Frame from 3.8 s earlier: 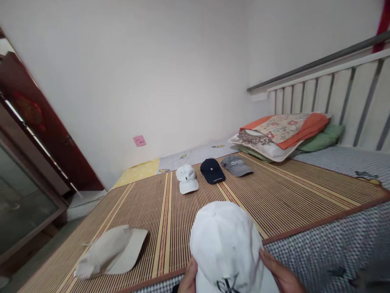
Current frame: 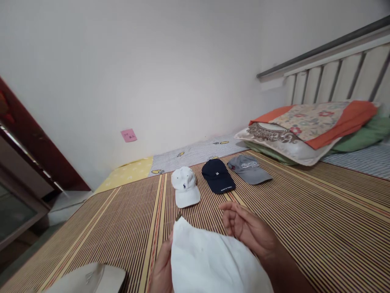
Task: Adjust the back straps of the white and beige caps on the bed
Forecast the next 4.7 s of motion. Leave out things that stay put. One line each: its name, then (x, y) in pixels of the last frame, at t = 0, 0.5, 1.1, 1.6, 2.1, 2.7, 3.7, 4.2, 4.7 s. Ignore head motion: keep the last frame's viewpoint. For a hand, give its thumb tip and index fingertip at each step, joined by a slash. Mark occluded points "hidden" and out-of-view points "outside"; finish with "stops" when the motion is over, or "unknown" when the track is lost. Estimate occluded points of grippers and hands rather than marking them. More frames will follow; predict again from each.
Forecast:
white CK baseball cap: (213, 263) (215, 257) (217, 251) (209, 259) (215, 256) (222, 262) (221, 273) (225, 281) (229, 283)
right hand: (232, 206)/(221, 208) (222, 225)/(208, 245) (237, 203)/(227, 200) (239, 211)/(225, 205) (229, 212)/(223, 203) (241, 209)/(228, 196) (226, 214)/(219, 222) (235, 221)/(223, 206) (244, 201)/(237, 193)

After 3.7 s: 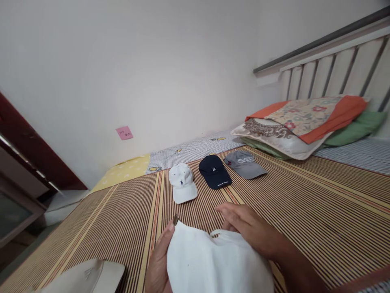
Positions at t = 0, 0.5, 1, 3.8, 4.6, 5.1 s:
white CK baseball cap: (216, 263) (218, 269) (223, 272) (214, 279) stops
right hand: (221, 208)/(214, 216) (228, 214)/(217, 200) (237, 195)/(231, 187) (208, 235)/(204, 235) (204, 242)/(200, 237) (205, 240)/(201, 236)

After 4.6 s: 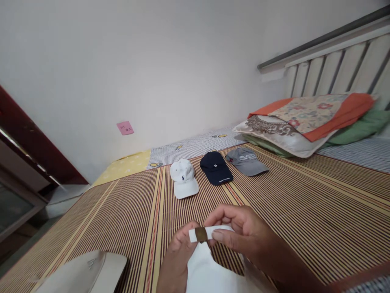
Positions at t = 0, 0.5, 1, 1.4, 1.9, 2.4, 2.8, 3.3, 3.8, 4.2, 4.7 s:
white CK baseball cap: (218, 274) (219, 272) (218, 272) (217, 272) (217, 268) (225, 263) (228, 265) (229, 266) (228, 267) (227, 268) (230, 271)
left hand: (193, 225)/(200, 240) (199, 226)/(200, 237) (203, 229)/(197, 231) (192, 232)/(197, 238) (178, 221)/(177, 233) (182, 219)/(182, 228) (187, 226)/(186, 217) (192, 226)/(189, 219) (186, 230)/(194, 222) (189, 223)/(198, 226) (191, 222)/(196, 235)
right hand: (210, 234)/(205, 230) (210, 233)/(206, 229) (211, 229)/(206, 220) (211, 231)/(206, 221) (222, 242)/(210, 222) (220, 209)/(215, 215) (219, 214)/(217, 214) (218, 216)/(216, 217) (217, 221)/(214, 219) (217, 223)/(213, 220) (219, 225)/(216, 224)

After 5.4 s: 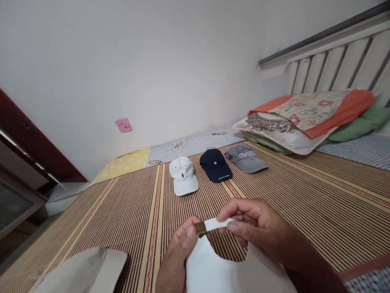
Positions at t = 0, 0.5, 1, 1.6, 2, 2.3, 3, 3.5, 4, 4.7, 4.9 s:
white CK baseball cap: (233, 272) (231, 270) (231, 268) (229, 269) (230, 267) (230, 267) (230, 267) (226, 262) (228, 262) (232, 257) (232, 253)
left hand: (194, 220)/(201, 235) (201, 232)/(205, 223) (187, 223)/(203, 226) (193, 222)/(200, 234) (197, 228)/(200, 231) (198, 228)/(200, 229) (194, 225)/(200, 230) (190, 222)/(193, 234) (192, 222)/(194, 236) (190, 223)/(190, 221) (190, 222)/(189, 221)
right hand: (222, 223)/(218, 224) (222, 225)/(219, 227) (221, 225)/(217, 228) (220, 226)/(216, 229) (221, 224)/(217, 230) (221, 224)/(217, 229) (222, 223)/(215, 223) (227, 216)/(218, 225) (228, 219)/(230, 227) (231, 203)/(222, 204) (233, 197)/(225, 194)

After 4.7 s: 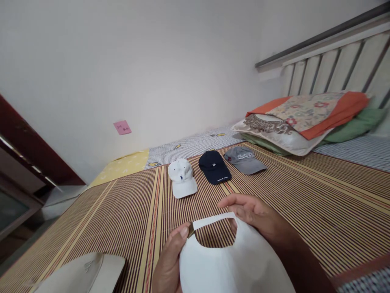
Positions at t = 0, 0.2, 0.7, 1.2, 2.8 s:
white CK baseball cap: (230, 262) (231, 258) (230, 259) (229, 258) (233, 252)
right hand: (229, 206)/(220, 207) (231, 200)/(223, 197) (246, 223)/(217, 195) (242, 216)/(219, 193) (234, 195)/(226, 188)

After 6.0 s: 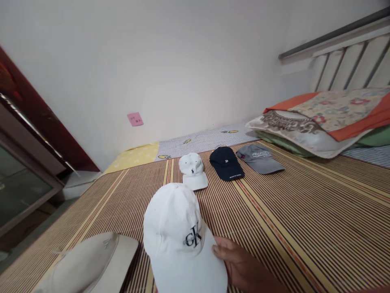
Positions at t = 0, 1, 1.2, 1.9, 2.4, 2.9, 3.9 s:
white CK baseball cap: (182, 243) (213, 237) (225, 222) (228, 225) (232, 224) (227, 224) (218, 223)
right hand: (212, 250)/(198, 243) (228, 208)/(220, 205) (238, 196)/(224, 189) (245, 196)/(220, 196) (250, 195)/(226, 191) (244, 197)/(222, 195) (234, 203)/(219, 197)

